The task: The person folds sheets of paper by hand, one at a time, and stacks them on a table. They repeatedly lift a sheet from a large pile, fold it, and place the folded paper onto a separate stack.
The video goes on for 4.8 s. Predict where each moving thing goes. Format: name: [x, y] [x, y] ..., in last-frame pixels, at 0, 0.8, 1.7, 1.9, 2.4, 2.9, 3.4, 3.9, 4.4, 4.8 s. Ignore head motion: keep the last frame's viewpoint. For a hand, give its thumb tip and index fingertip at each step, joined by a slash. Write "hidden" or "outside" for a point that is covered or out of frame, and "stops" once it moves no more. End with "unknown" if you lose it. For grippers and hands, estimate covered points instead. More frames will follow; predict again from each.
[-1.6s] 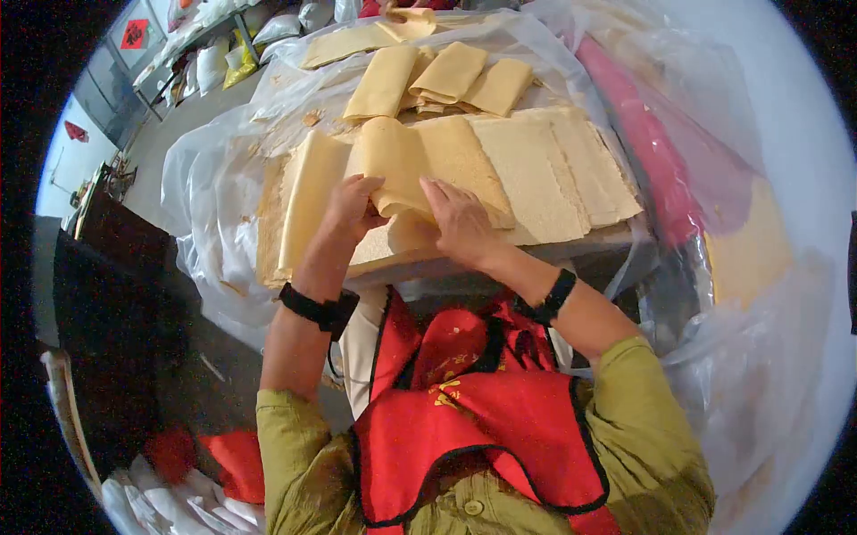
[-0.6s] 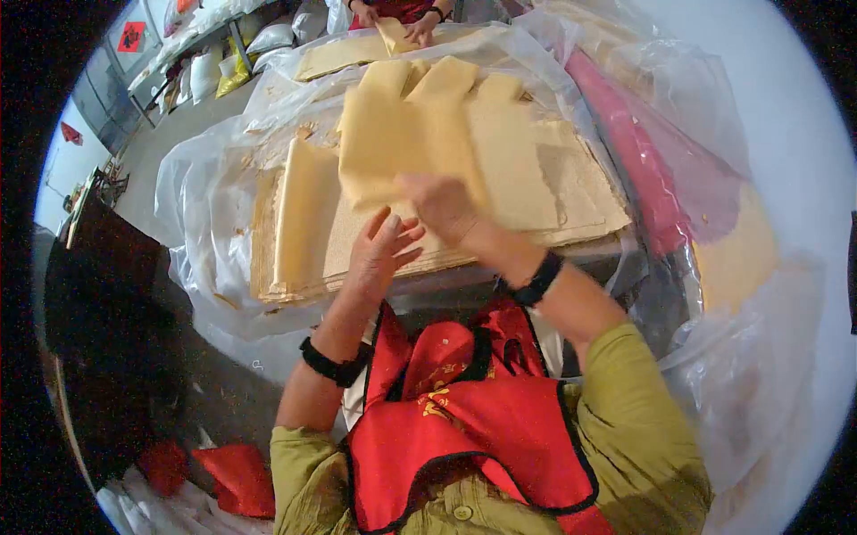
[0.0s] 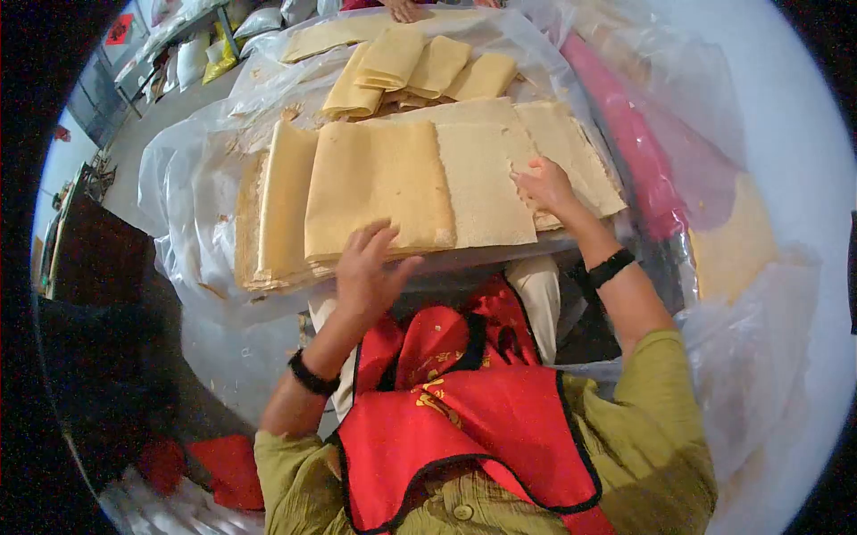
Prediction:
yellow paper sheet: [422, 185] [346, 180] [429, 189] [444, 173] [448, 188] [447, 191] [412, 219] [341, 60] [375, 62] [375, 62]
yellow paper sheet: [285, 201] [285, 201] [285, 201] [285, 201] [285, 201] [285, 201] [285, 201] [265, 189] [293, 183] [317, 195]
left hand: [415, 259]/[392, 232] [367, 215]/[376, 211] [416, 179]/[409, 159] [461, 212]/[452, 180] [474, 224]/[467, 194] [429, 181]/[413, 167] [358, 164]/[372, 167] [267, 183]/[249, 178] [322, 203]/[324, 187] [317, 218]/[298, 204]
right hand: [515, 174]/[529, 169] [384, 179]/[397, 150] [428, 224]/[432, 182] [445, 212]/[436, 187] [478, 179]/[479, 155] [463, 184]/[474, 151] [428, 217]/[424, 207] [390, 69]/[392, 70] [369, 182]/[371, 179] [363, 177]/[361, 177]

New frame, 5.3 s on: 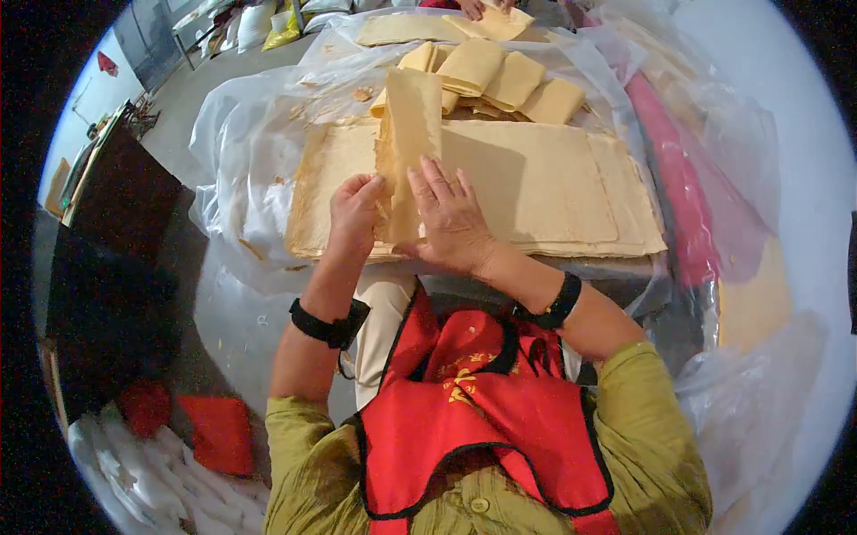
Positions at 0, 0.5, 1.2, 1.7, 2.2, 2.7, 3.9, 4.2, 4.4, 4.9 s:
yellow paper sheet: [415, 167] [409, 166] [487, 178] [481, 193] [491, 184] [482, 188] [453, 189] [472, 184] [473, 186] [473, 192]
left hand: [380, 177]/[384, 179] [373, 168]/[377, 171] [329, 186]/[318, 180] [446, 196]/[429, 195] [453, 164]/[451, 166] [483, 201]/[464, 163] [420, 162]/[418, 166] [498, 190]/[484, 157] [504, 199]/[493, 171] [496, 210]/[486, 184]
right hand: [403, 236]/[419, 168] [421, 213]/[428, 180] [542, 188]/[538, 185] [548, 239]/[537, 242] [514, 231]/[514, 207] [555, 209]/[556, 192] [458, 204]/[464, 180] [478, 190]/[481, 177] [504, 176]/[488, 177] [490, 164]/[495, 143]

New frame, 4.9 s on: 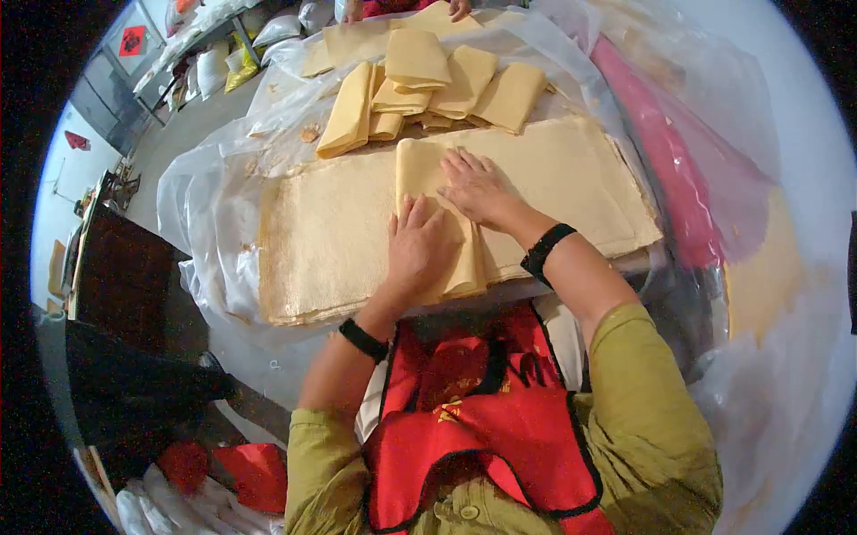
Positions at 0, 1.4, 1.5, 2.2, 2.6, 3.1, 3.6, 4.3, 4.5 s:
yellow paper sheet: [439, 214] [343, 110] stops
yellow paper sheet: [529, 187] [529, 187] [529, 187] [412, 219] [475, 174] [485, 202] [484, 182] [460, 213] [456, 210]
left hand: [457, 240]/[443, 213] [270, 265]/[271, 260] [293, 297]/[286, 286] [292, 264]/[293, 251] [404, 219]/[387, 210] [424, 224]/[418, 224] [445, 157]/[441, 160] [344, 239]/[326, 235] [392, 264]/[363, 233]
right hand: [443, 188]/[446, 161] [406, 163]/[405, 161] [407, 219]/[410, 211] [351, 266]/[363, 257] [468, 231]/[457, 232] [434, 307]/[431, 289] [429, 257]/[434, 222] [539, 214]/[541, 186] [524, 217]/[528, 184]

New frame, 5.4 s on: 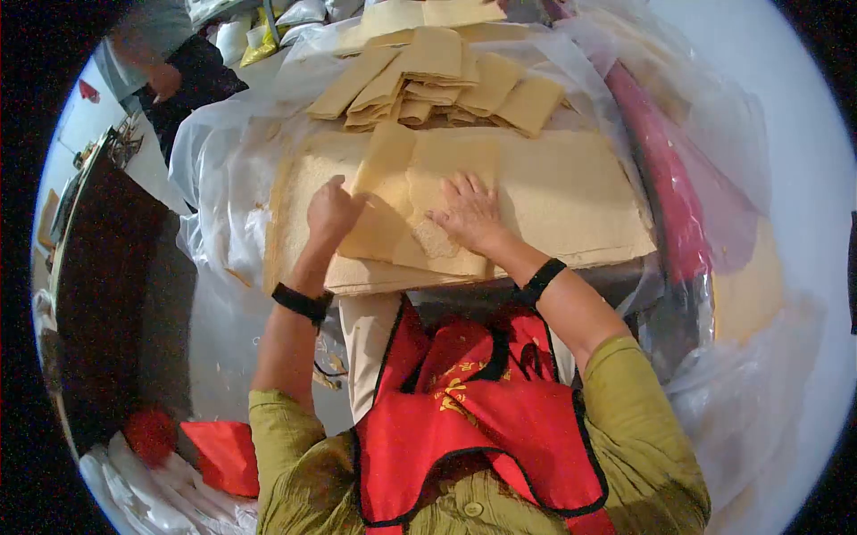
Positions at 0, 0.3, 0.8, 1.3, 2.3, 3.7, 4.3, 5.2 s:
yellow paper sheet: [422, 201] [422, 203] [459, 200] [460, 209] [443, 229] [394, 76] stops
yellow paper sheet: [536, 198] [536, 198] [536, 198] [536, 198] [536, 198] [536, 198] [427, 203] [486, 207]
left hand: [366, 195]/[340, 180] [367, 181]/[367, 191] [488, 218]/[478, 180] [499, 215]/[485, 185] [403, 171]/[410, 175] [302, 292]/[303, 286] [287, 223]/[292, 214] [409, 269]/[406, 251]
right hand: [433, 214]/[448, 179] [438, 216]/[452, 180] [456, 206]/[458, 185] [492, 200]/[487, 187] [471, 232]/[469, 235] [426, 241]/[422, 226] [337, 249]/[340, 231] [478, 265]/[481, 261]

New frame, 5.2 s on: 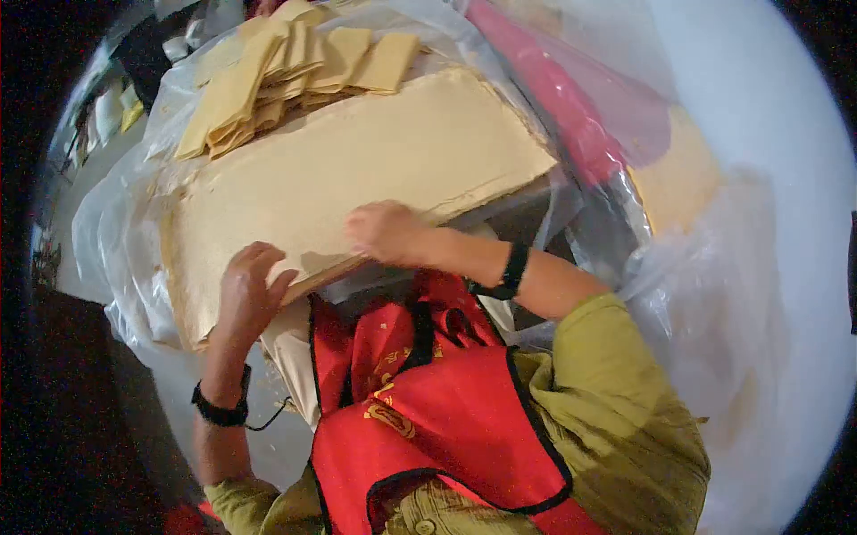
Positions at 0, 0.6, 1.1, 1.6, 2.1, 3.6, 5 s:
yellow paper sheet: [351, 181] [377, 177] [369, 175] [353, 177] [320, 155] [257, 109] [374, 166]
left hand: [289, 274]/[279, 259] [384, 235]/[380, 224] [385, 233]/[378, 220] [382, 235]/[379, 222] [241, 198]/[270, 184] [232, 202]/[246, 199] [374, 172]/[352, 152]
right hand: [362, 243]/[365, 237] [476, 189]/[492, 174] [477, 176]/[494, 160] [462, 132]/[473, 129] [324, 188]/[316, 171] [317, 5]/[302, 16] [404, 159]/[381, 156]

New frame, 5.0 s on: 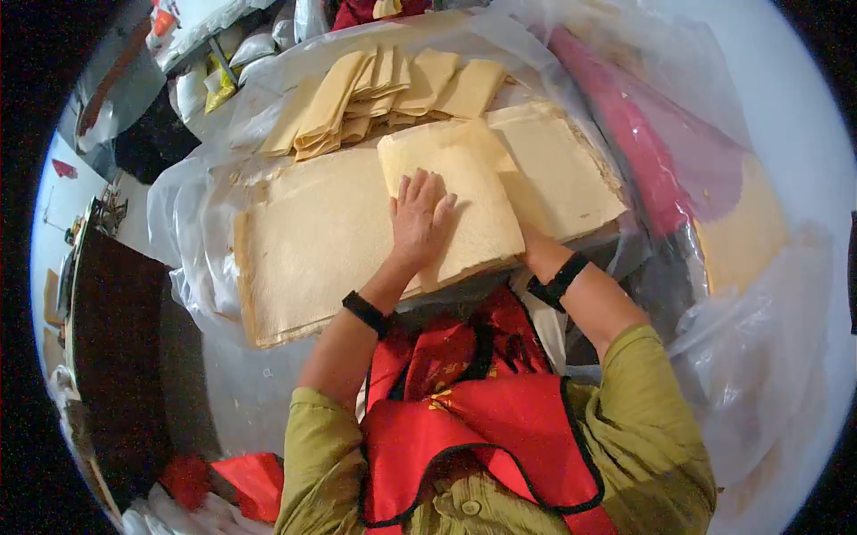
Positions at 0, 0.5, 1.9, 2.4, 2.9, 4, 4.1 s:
yellow paper sheet: [453, 194] [459, 198] [492, 187] [489, 188] [463, 224] [415, 86] [415, 86]
left hand: [451, 201]/[432, 178] [451, 205]/[428, 186] [509, 180]/[486, 152] [487, 182]/[463, 154] [454, 206]/[453, 199] [317, 290]/[330, 286] [315, 315]/[327, 311]
right hand: [481, 192]/[460, 185] [475, 195]/[469, 168] [519, 171]/[502, 172] [511, 195]/[514, 167] [476, 177]/[478, 178] [436, 180]/[437, 172] [430, 216]/[426, 202]

